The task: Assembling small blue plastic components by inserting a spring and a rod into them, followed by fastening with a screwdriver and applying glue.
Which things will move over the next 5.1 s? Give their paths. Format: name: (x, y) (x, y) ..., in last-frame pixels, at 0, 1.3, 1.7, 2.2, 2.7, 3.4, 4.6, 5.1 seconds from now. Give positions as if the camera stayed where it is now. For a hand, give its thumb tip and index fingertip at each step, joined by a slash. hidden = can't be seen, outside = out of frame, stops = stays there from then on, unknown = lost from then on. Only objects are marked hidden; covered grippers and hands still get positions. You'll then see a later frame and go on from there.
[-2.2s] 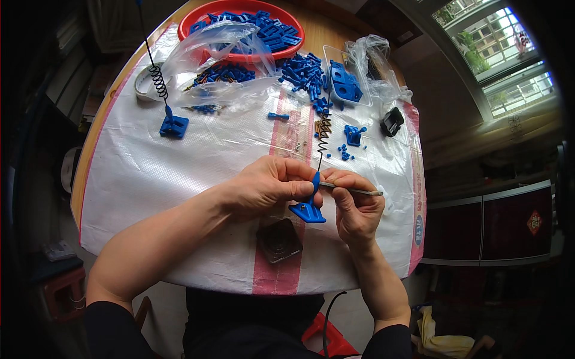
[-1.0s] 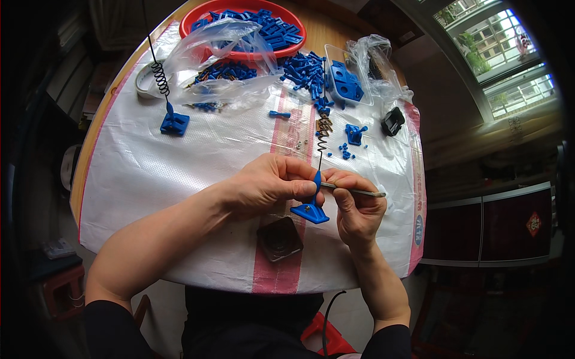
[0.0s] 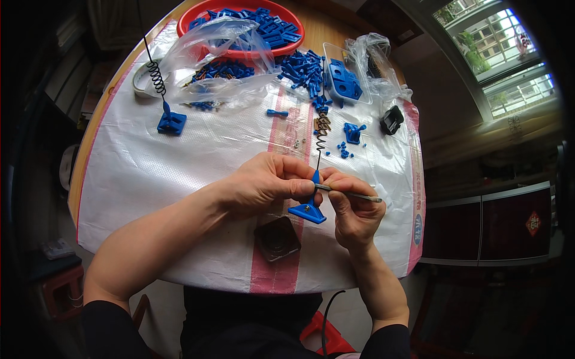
metal hex key: (349, 193) (352, 193) (353, 195) (352, 196) (352, 196) (352, 197) (404, 179) (386, 213)
right hand: (331, 194)/(335, 184) (334, 194)/(338, 185) (332, 195)/(334, 187) (332, 195)/(335, 187) (332, 195)/(337, 186) (332, 196)/(335, 187) (399, 174)/(397, 165) (377, 213)/(376, 213)

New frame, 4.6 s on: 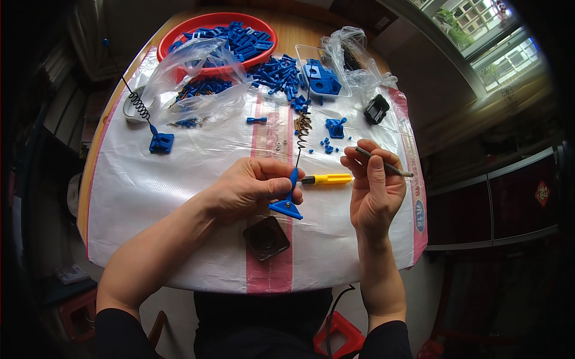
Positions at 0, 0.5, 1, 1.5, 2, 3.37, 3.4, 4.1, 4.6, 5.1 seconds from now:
blue spring antenna assembly: (295, 173) (285, 173) (283, 166) (289, 169) (284, 152) (282, 155) (282, 156) (295, 167) (301, 171) (315, 162)
metal hex key: (384, 163) (377, 201) (355, 201) (339, 209) hidden hidden hidden hidden hidden hidden
left hand: (289, 181)/(299, 176) (291, 187)/(293, 178) (285, 174)/(296, 175) (282, 157)/(299, 172) (279, 162)/(291, 156) (275, 150)/(291, 154) (276, 152)/(291, 155) (292, 180)/(299, 186) (292, 177)/(299, 185) (294, 178)/(297, 161)
right hand: (378, 159)/(374, 150) (368, 203)/(368, 203) (358, 213)/(361, 207) (331, 215)/(344, 195) (289, 194)/(293, 184) (294, 194)/(298, 183) (294, 194)/(298, 184) (313, 163)/(304, 161) (306, 170)/(300, 165) (325, 164)/(320, 155)

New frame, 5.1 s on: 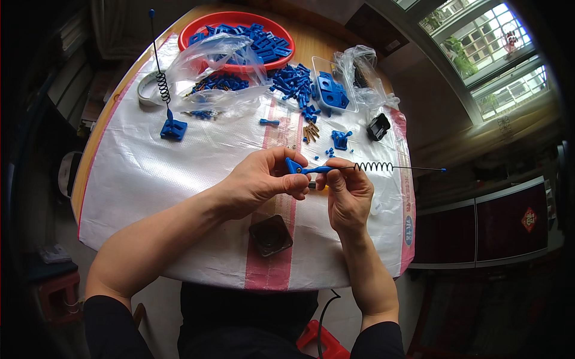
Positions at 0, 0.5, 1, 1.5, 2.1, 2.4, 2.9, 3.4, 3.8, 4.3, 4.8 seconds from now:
blue spring antenna assembly: (324, 169) (316, 176) (314, 177) (314, 176) (314, 176) stops
left hand: (305, 180)/(307, 166) (306, 182)/(306, 179) (307, 181)/(305, 186) (308, 180)/(305, 187) (303, 178)/(311, 186) (306, 184)/(312, 191) (306, 185)/(309, 194) (306, 184)/(311, 193) (305, 182)/(312, 181) (303, 181)/(309, 188) (303, 182)/(309, 190)
right hand: (333, 172)/(330, 162) (318, 181)/(316, 170) (315, 180)/(313, 173) (317, 178)/(314, 171) (322, 177)/(309, 170) (320, 177)/(308, 171) (315, 179)/(311, 173) (317, 180)/(312, 174) (314, 177)/(305, 167) stops

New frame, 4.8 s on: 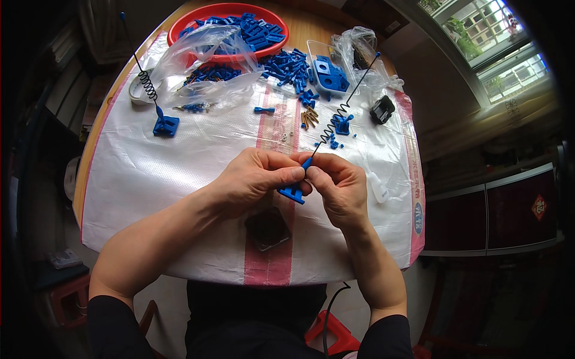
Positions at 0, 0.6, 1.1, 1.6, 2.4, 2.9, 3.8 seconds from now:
blue spring antenna assembly: (308, 162) (309, 164) (300, 156) (297, 150) (296, 158) (300, 165) (302, 162)
left hand: (301, 170)/(308, 180) (302, 173)/(308, 181) (301, 168)/(306, 163) (287, 147)/(296, 148) (289, 149)/(297, 147) (296, 157)/(300, 159) (299, 167)/(303, 166)
right hand: (310, 167)/(300, 158) (311, 170)/(299, 159) (317, 165)/(310, 151) (302, 179)/(303, 168) (313, 173)/(295, 168) (309, 171)/(292, 179) (305, 177)/(291, 178)

